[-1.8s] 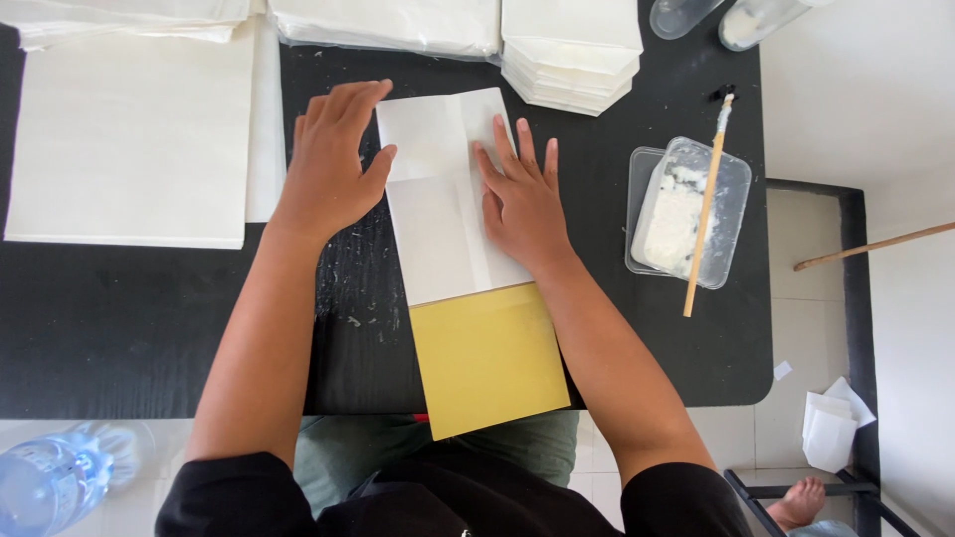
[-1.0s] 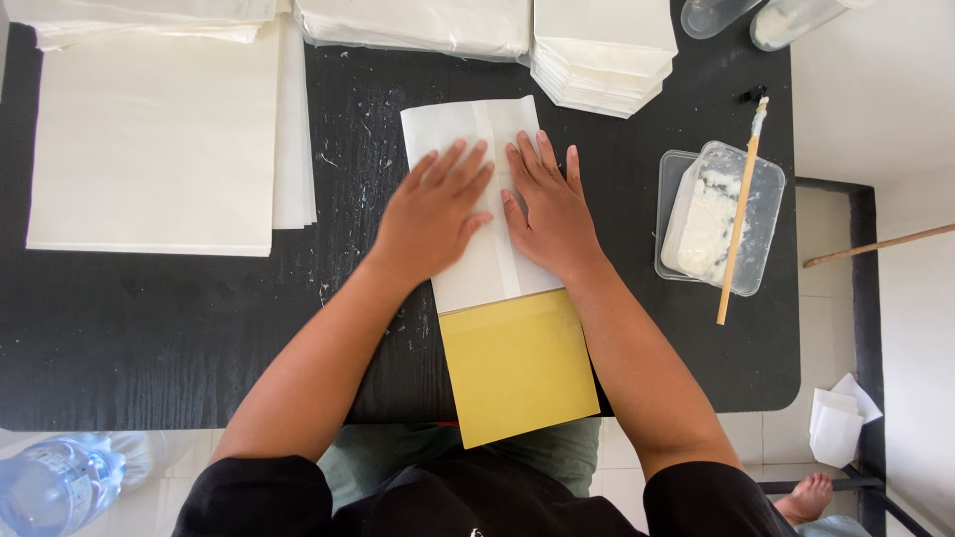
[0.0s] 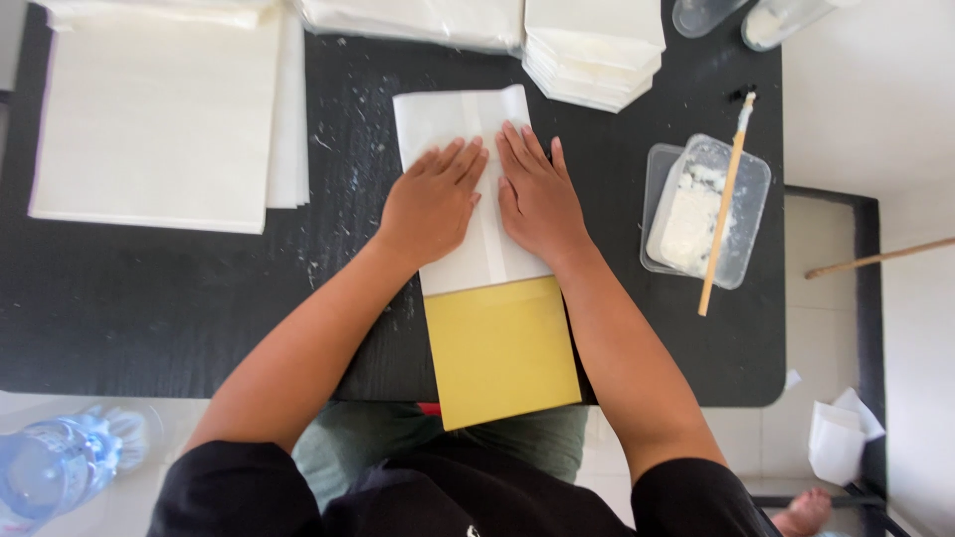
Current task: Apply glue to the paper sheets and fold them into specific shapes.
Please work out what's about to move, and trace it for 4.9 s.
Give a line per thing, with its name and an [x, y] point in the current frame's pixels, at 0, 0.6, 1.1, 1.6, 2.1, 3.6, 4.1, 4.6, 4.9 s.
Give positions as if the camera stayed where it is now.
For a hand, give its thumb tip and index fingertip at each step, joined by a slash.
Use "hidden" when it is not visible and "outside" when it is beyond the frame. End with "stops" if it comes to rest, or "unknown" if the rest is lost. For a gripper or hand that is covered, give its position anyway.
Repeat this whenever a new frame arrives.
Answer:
left hand: [477, 192]/[483, 151] [477, 165]/[477, 124] [493, 171]/[482, 119] [494, 150]/[484, 99] [483, 171]/[485, 133] [495, 133]/[480, 77] [496, 165]/[485, 118] [504, 164]/[497, 113] [501, 148]/[493, 100]

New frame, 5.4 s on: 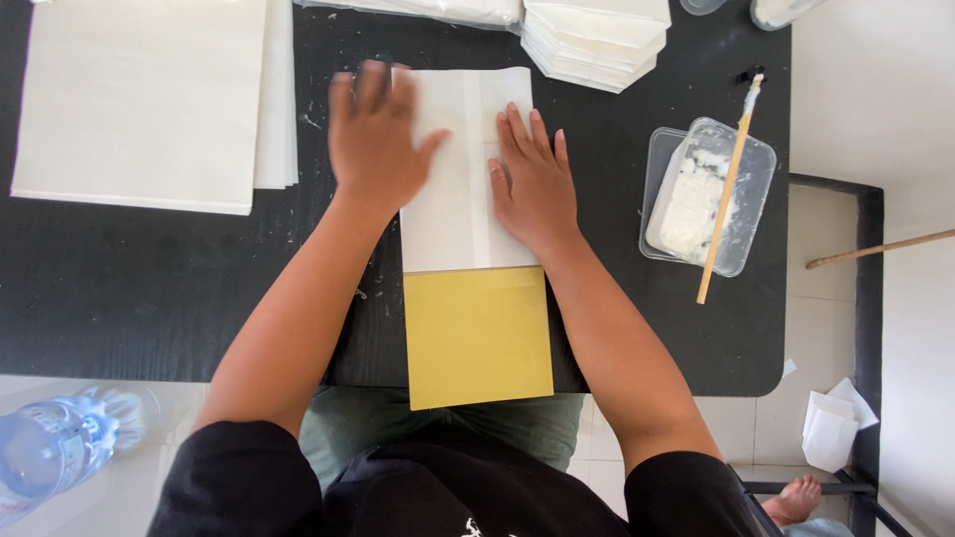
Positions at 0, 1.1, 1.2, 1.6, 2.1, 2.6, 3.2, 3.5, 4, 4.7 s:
left hand: [447, 132]/[417, 85] [451, 141]/[426, 120] [450, 142]/[426, 119] [443, 141]/[445, 125] [436, 169]/[458, 159] [457, 180]/[476, 150] [451, 161]/[449, 175] [458, 175]/[456, 178] [506, 165]/[474, 196] [468, 159]/[460, 120]
right hand: [495, 162]/[500, 115] [502, 140]/[513, 124] [502, 139]/[513, 124] [496, 139]/[512, 116] [502, 167]/[485, 136] [506, 185]/[501, 116] [512, 181]/[504, 117] [510, 179]/[504, 115] [506, 166]/[520, 101] [524, 173]/[508, 116]

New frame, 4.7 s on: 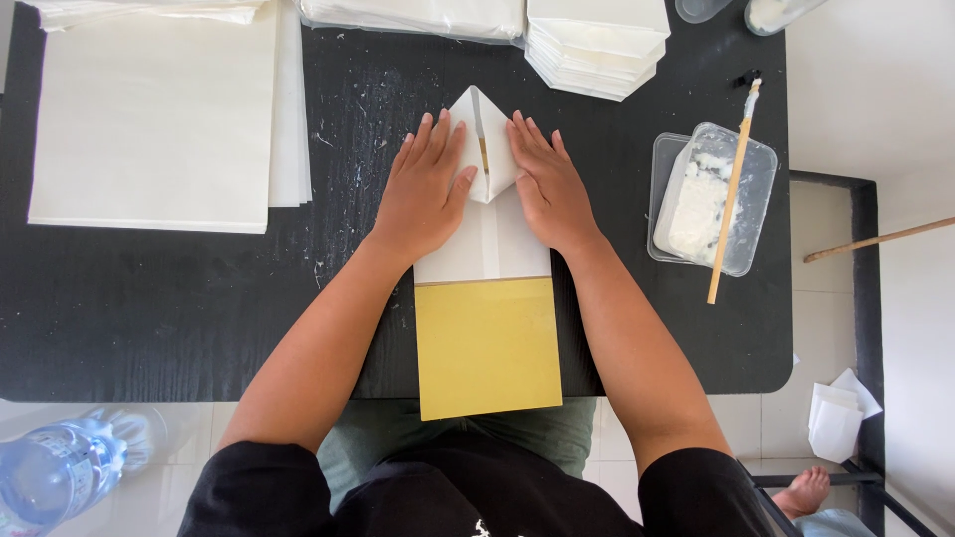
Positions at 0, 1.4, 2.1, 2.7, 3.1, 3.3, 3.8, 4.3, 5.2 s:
left hand: [470, 167]/[460, 129] [495, 201]/[503, 180] [512, 216]/[519, 168] [498, 246]/[483, 162] [487, 257]/[490, 205] [481, 252]/[488, 212] [478, 263]/[481, 220] [481, 239]/[481, 222] [479, 248]/[488, 217]
right hand: [526, 178]/[507, 123] [509, 162]/[504, 123] [509, 163]/[504, 125] [495, 173]/[501, 130] [486, 178]/[489, 135] [487, 178]/[488, 137] [483, 183]/[487, 136] [483, 187]/[488, 137] [494, 177]/[488, 138]

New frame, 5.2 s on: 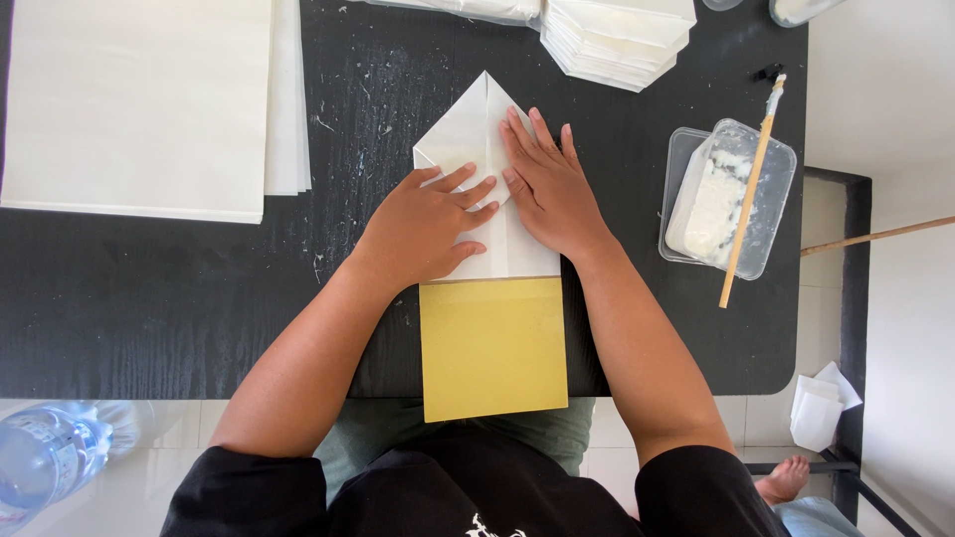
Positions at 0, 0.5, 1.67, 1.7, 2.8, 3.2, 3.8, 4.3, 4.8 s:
white paper bag with yellow card insert: [489, 251] [494, 252] [495, 247] [493, 245] [488, 249] [490, 246] [494, 241] [503, 232] [508, 229]
left hand: [487, 245]/[497, 211] [484, 252]/[495, 216] [469, 212]/[492, 211] [470, 212]/[490, 212] [501, 215]/[513, 76] [501, 212]/[512, 72] [489, 223]/[463, 131] [465, 161]/[465, 137] [480, 153]/[491, 138]
right hand: [505, 170]/[499, 127] [506, 182]/[538, 109] [496, 188]/[525, 112] [495, 191]/[525, 112] [511, 174]/[551, 101] [504, 172]/[531, 110] [494, 184]/[525, 118] [535, 164]/[514, 148] [535, 181]/[514, 159]

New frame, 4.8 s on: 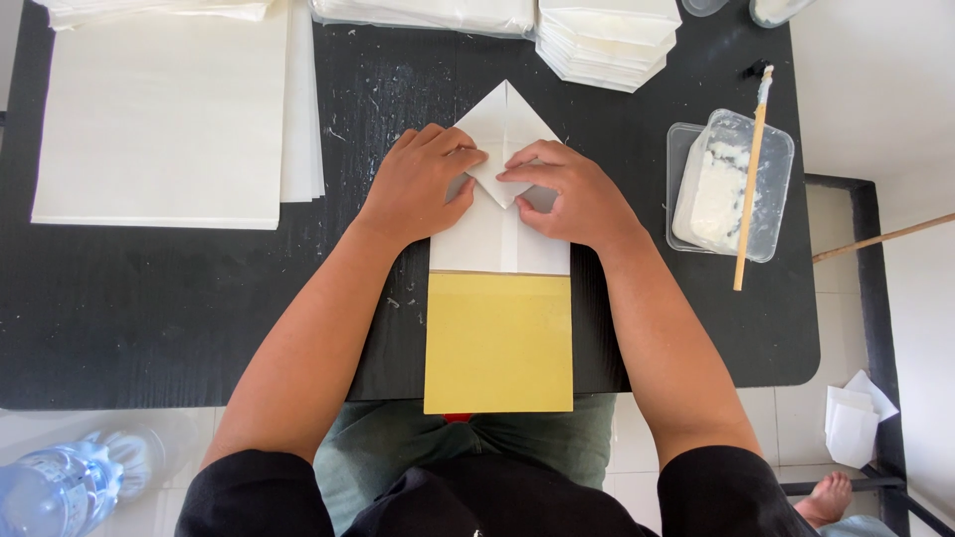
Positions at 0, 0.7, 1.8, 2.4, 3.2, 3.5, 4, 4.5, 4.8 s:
white paper bag with yellow card insert: [500, 249] [499, 247] [495, 261] [493, 264] [490, 266] [497, 273] [495, 281] [495, 280] [499, 261]
left hand: [469, 180]/[479, 165] [470, 178]/[483, 164] [489, 184]/[491, 178] [488, 171]/[489, 170] [493, 172]/[466, 130] [500, 173]/[465, 124] [505, 199]/[474, 116] [505, 197]/[474, 122] [493, 174]/[462, 135]
right hand: [521, 202]/[501, 183] [507, 199]/[501, 198] [506, 174]/[502, 176] [503, 159]/[498, 153] [524, 162]/[555, 150] [529, 154]/[559, 143] [508, 167]/[546, 126] [513, 163]/[547, 124] [507, 178]/[539, 100]

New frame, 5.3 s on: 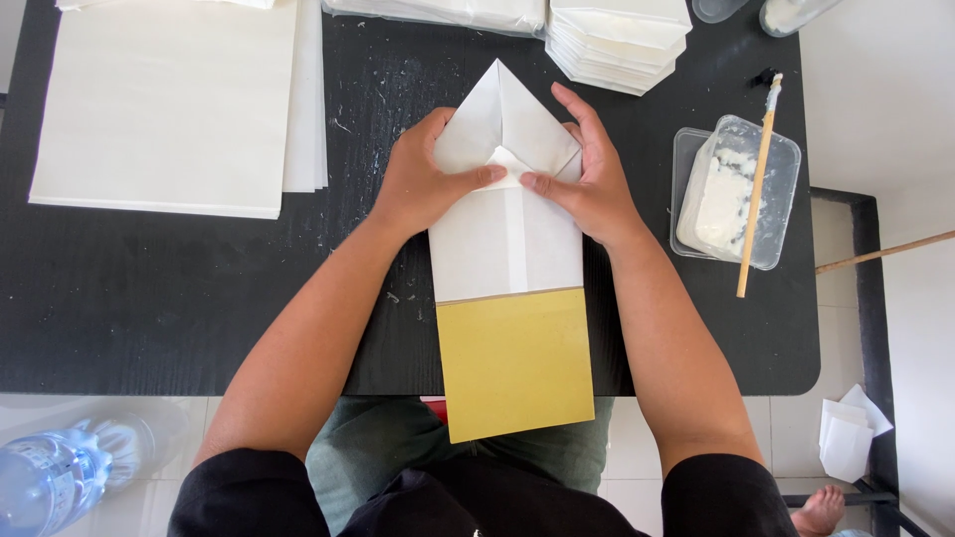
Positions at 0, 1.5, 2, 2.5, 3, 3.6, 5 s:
white paper bag with yellow card insert: [507, 261] [515, 310] [511, 321] [517, 293] stops
left hand: [502, 172]/[477, 136] [496, 187]/[481, 185] [484, 181]/[479, 174] [473, 157]/[474, 150] [479, 151]/[487, 134] [485, 163]/[512, 160] [498, 176]/[494, 157]
right hand: [522, 176]/[555, 88] [481, 213]/[515, 196] [464, 228]/[497, 207] [487, 187]/[529, 179] [491, 175]/[541, 171] [491, 172]/[546, 172] [503, 170]/[542, 168]

